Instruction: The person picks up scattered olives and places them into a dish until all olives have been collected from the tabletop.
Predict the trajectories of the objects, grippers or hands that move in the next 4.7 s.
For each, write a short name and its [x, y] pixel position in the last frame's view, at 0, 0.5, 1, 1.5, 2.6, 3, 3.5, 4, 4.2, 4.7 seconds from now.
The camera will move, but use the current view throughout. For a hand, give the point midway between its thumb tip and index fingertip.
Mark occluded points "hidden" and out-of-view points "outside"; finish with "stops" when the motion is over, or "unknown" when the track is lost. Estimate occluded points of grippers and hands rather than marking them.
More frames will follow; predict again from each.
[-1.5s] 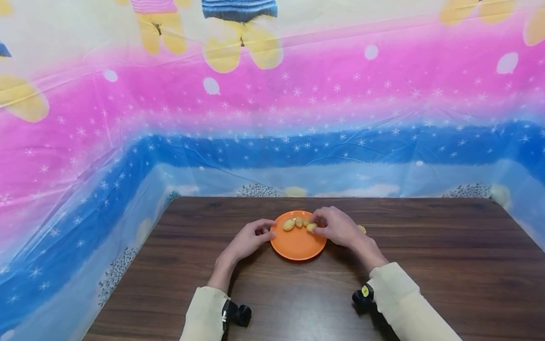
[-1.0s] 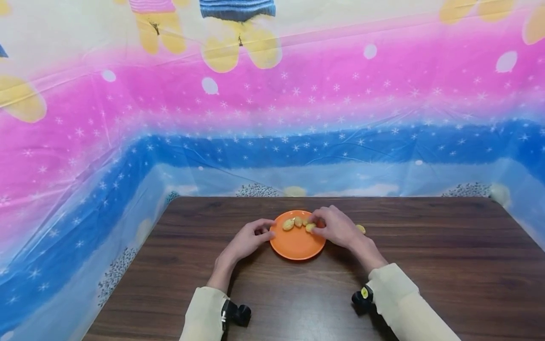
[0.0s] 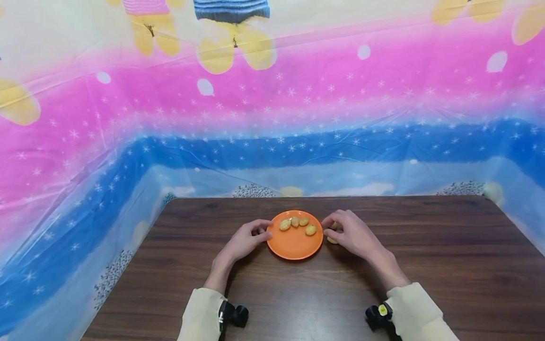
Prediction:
yellow-green olive: [332, 240] [332, 240] [332, 240] [333, 239] [332, 242] [331, 240] [329, 238] [324, 237] [322, 235] [312, 232]
right hand: [315, 227] [321, 231] [323, 234] [325, 237] [325, 239] [325, 237] [322, 236] [317, 234] [314, 232] [306, 229]

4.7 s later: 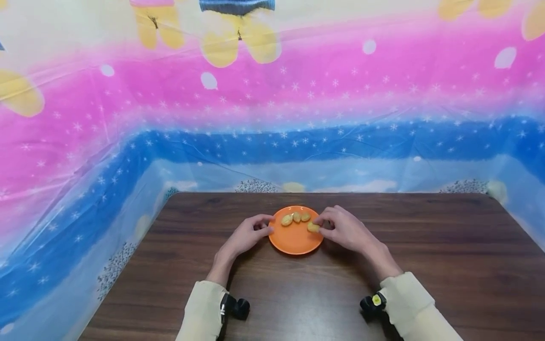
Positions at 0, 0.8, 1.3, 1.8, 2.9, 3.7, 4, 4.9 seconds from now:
yellow-green olive: [314, 228] [297, 224] [286, 224] [284, 226] stops
right hand: [308, 225] [292, 222] [282, 221] [278, 223] [282, 221] [311, 222] [320, 225] [338, 226]

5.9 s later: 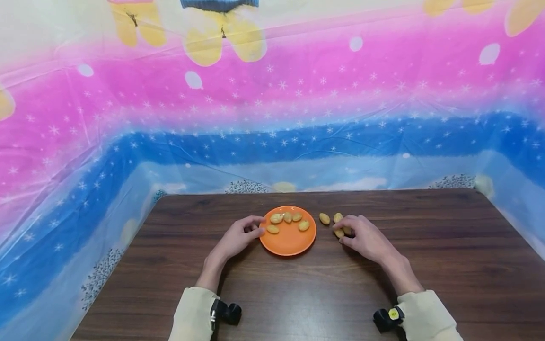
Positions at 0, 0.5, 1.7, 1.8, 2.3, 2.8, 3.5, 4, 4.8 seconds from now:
yellow-green olive: [339, 233] [339, 233] [331, 235] [330, 235] [325, 236] [316, 231] [298, 230] [287, 230] [283, 230]
right hand: [329, 231] [328, 231] [319, 232] [319, 232] [315, 232] [305, 229] [289, 227] [279, 228] [274, 227]

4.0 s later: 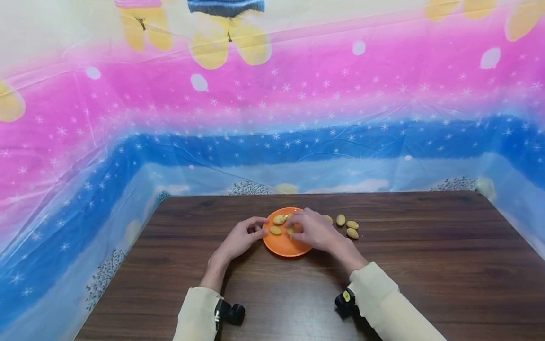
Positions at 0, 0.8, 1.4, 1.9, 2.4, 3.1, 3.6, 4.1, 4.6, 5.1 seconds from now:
right hand: [282, 229] [277, 228] [277, 230] [290, 229] [299, 228] [311, 228] [316, 228] [325, 226] [334, 224] [338, 224]

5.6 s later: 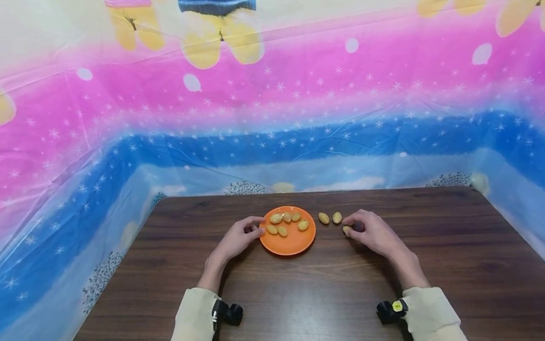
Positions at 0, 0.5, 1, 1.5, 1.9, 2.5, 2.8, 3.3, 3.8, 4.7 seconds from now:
yellow-green olive: [347, 230] [348, 230] [348, 229] [347, 229] [344, 227] [338, 226] [329, 227] [317, 227] [305, 226] [290, 225]
right hand: [336, 225] [337, 227] [339, 227] [337, 226] [335, 224] [328, 224] [321, 226] [308, 225] [297, 224] [283, 224]

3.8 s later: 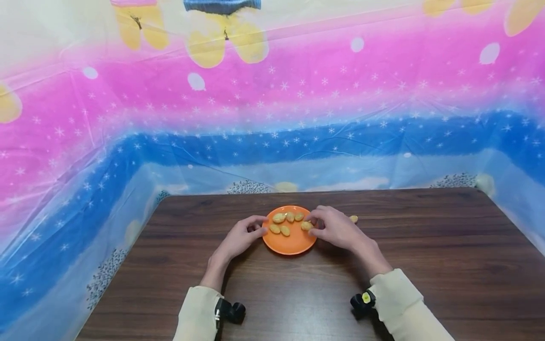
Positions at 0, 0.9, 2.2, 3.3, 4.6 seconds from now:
yellow-green olive: [308, 226] [293, 225] stops
right hand: [300, 224] [286, 224] [291, 222] [317, 216] [339, 214]

